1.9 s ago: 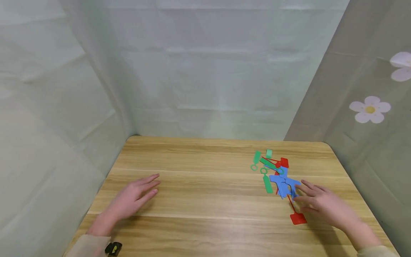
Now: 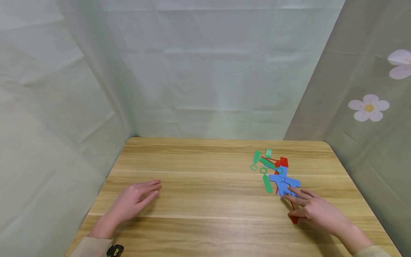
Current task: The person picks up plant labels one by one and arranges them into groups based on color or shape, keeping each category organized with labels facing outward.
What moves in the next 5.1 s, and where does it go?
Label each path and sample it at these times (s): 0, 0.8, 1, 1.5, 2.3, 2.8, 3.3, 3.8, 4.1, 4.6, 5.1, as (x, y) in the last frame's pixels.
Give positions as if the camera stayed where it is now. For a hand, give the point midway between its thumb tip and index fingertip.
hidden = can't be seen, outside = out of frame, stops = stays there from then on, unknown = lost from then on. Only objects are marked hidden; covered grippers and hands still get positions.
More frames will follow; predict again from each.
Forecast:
red T-shaped plant label: (295, 217) (294, 216) (294, 216) (294, 216) (302, 224) (301, 224) (278, 202) (223, 192) (196, 190) (169, 184) (159, 173)
left hand: (152, 191) (151, 191) (151, 190) (152, 190) (153, 190) (153, 189) (154, 189) (153, 189) (149, 187) (144, 183) (143, 180)
right hand: (286, 220) (287, 217) (289, 218) (290, 218) (289, 222) (289, 219) (268, 197) (216, 184) (190, 182) (164, 175) (155, 165)

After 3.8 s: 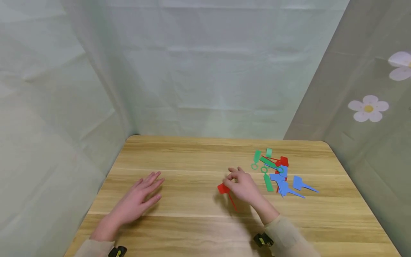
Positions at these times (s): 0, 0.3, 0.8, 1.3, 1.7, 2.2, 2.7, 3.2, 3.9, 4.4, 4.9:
red T-shaped plant label: (225, 191) (199, 189) (171, 182) (160, 172) (164, 170) (164, 174) stops
left hand: (154, 188) (150, 186) (145, 181) stops
right hand: (218, 183) (192, 181) (166, 174) (157, 164) (160, 162) (159, 166) (160, 167) (160, 167) (166, 163) (191, 172) (225, 181)

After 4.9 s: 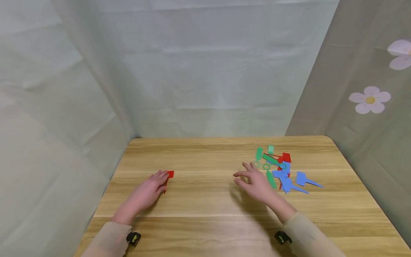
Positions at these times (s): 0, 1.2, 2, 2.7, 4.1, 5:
right hand: (227, 179) (240, 188) (256, 186) (279, 171) (281, 157) (281, 158)

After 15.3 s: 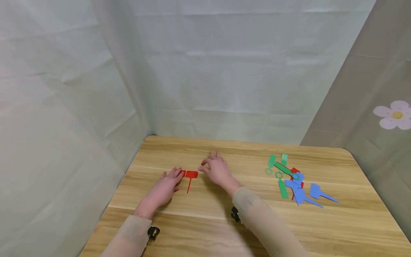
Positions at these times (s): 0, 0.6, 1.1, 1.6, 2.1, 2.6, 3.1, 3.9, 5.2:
left hand: (173, 179) (184, 180) stops
right hand: (193, 167) (207, 163) (218, 160) (223, 163) (261, 162) (288, 168) (288, 171) (285, 173) (296, 170)

